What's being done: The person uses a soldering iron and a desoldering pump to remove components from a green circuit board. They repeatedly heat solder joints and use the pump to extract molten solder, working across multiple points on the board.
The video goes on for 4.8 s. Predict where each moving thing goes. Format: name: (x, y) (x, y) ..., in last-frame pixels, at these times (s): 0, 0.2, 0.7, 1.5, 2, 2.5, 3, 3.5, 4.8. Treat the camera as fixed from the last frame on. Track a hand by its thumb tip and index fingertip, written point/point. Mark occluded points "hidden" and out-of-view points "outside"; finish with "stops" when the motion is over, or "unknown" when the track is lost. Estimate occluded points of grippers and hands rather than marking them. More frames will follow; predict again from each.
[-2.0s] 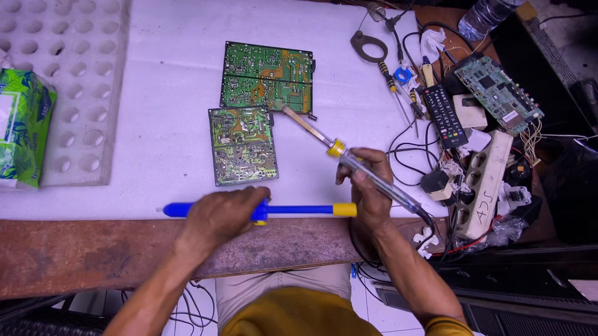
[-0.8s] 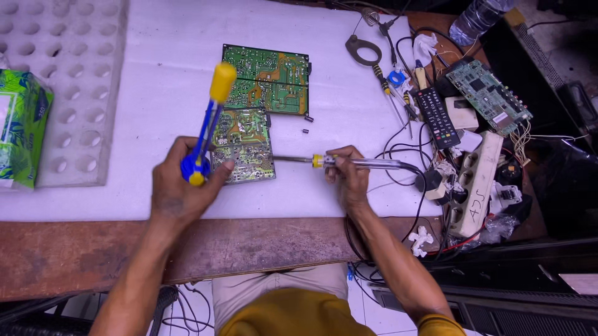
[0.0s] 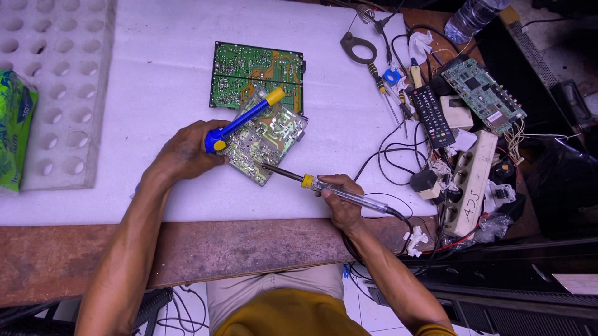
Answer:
soldering iron with clear handle and yellow collar: (320, 186) (313, 184) (309, 182) (306, 190) (305, 191) (306, 192) (303, 192) (305, 189) (303, 197)
right hand: (322, 190)/(319, 178) (316, 187)/(314, 177) (311, 184)/(309, 174) (305, 194)/(304, 182) (305, 195)/(303, 184) (306, 197)/(304, 188) (304, 196)/(301, 186) (307, 196)/(304, 183) (303, 204)/(300, 193)

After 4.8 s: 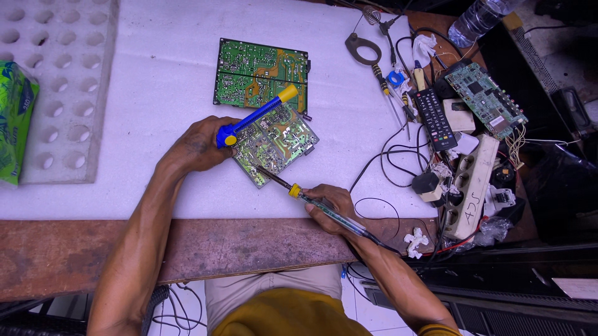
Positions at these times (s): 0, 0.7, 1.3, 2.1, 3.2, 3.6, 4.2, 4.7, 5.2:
blue and yellow desoldering pump: (227, 135) (227, 135) (226, 136) (202, 108) (230, 133) (183, 126) (225, 141) (240, 136) (249, 179)
soldering iron with clear handle and yellow collar: (306, 197) (309, 197) (308, 196) (307, 197) (315, 207) (357, 182) (357, 148) (389, 120) (323, 150)
small green circuit board: (272, 143) (272, 141) (272, 141) (275, 140) (275, 140) (275, 140) (269, 144) (286, 149) (280, 148)
left hand: (234, 153)/(241, 123) (235, 154)/(239, 123) (235, 154)/(240, 123) (212, 117)/(205, 85) (245, 149)/(237, 113) (213, 143)/(185, 99) (237, 160)/(226, 145) (248, 155)/(251, 126) (245, 180)/(268, 160)
right hand: (306, 204)/(303, 193) (310, 202)/(307, 190) (309, 201)/(306, 190) (307, 203)/(304, 192) (315, 212)/(313, 203) (361, 187)/(362, 176) (358, 155)/(365, 141) (387, 131)/(398, 110) (336, 162)/(323, 140)

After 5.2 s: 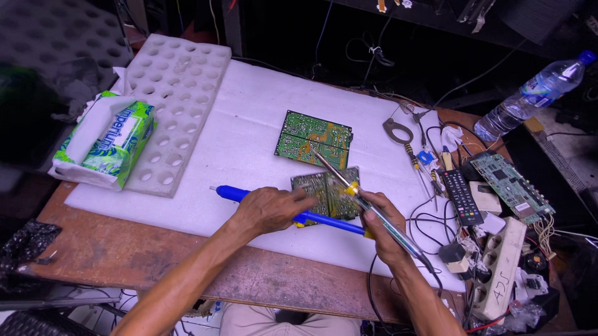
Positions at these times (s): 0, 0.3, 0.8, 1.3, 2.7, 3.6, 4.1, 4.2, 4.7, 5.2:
blue and yellow desoldering pump: (295, 214) (300, 231) (303, 241) (269, 182) (293, 184) stops
soldering iron with clear handle and yellow collar: (361, 199) (362, 211) (337, 212) (398, 184) (386, 206) (348, 233) (347, 235) (347, 236) (344, 238) (358, 236)
left hand: (291, 215)/(314, 200) (304, 227)/(307, 218) (332, 237)/(331, 239) (278, 193)/(276, 174) (300, 203)/(297, 175) stops
right hand: (371, 209)/(361, 191) (381, 221)/(364, 205) (346, 226)/(338, 204) (408, 192)/(403, 176) (392, 215)/(391, 201) (352, 235)/(350, 229) (351, 237)/(348, 230) (350, 238)/(347, 232) (345, 244)/(342, 236) (364, 243)/(360, 237)

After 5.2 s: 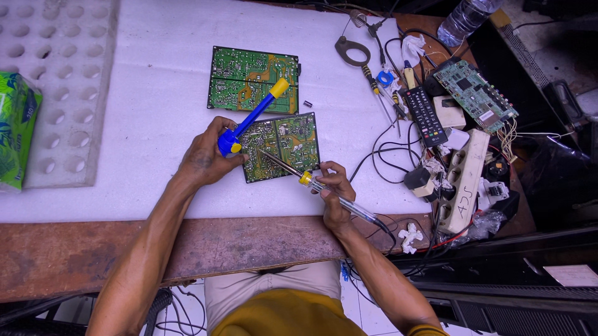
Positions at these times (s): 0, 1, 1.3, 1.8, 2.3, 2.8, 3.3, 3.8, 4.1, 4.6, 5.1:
soldering iron with clear handle and yellow collar: (317, 185) (321, 183) (320, 184) (320, 184) (312, 188) (307, 187) (305, 189) (309, 190) (312, 189) (311, 189) (307, 190)
right hand: (324, 191)/(319, 185) (328, 189)/(325, 182) (327, 191)/(323, 183) (326, 192)/(322, 183) (319, 192)/(315, 184) (312, 192)/(307, 184) (310, 194)/(305, 186) (314, 195)/(309, 186) (317, 194)/(312, 185) (315, 195)/(311, 186) (312, 194)/(308, 187)

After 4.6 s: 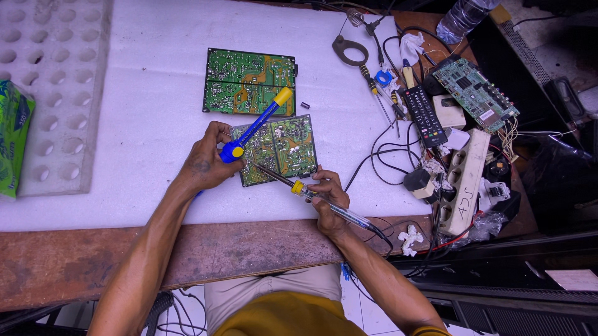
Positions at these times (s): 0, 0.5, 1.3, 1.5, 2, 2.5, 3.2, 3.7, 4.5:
blue and yellow desoldering pump: (234, 149) (233, 150) (233, 149) (232, 148) (233, 148) (232, 147) (259, 223) (267, 209) (219, 132)
soldering iron with clear handle and yellow collar: (308, 193) (305, 194) (308, 191) (306, 192) (303, 194) (303, 195) (334, 170) (346, 169) (314, 182)
left hand: (239, 165)/(228, 134) (239, 164)/(228, 134) (239, 164)/(229, 134) (239, 165)/(229, 134) (239, 164)/(228, 134) (239, 165)/(231, 134) (252, 224)/(258, 214) (258, 209)/(274, 195) (235, 148)/(233, 128)
right hand: (313, 199)/(308, 190) (310, 198)/(306, 191) (313, 194)/(310, 187) (310, 195)/(306, 188) (306, 197)/(303, 190) (304, 201)/(302, 191) (349, 179)/(343, 164) (359, 175)/(352, 162) (320, 182)/(317, 178)

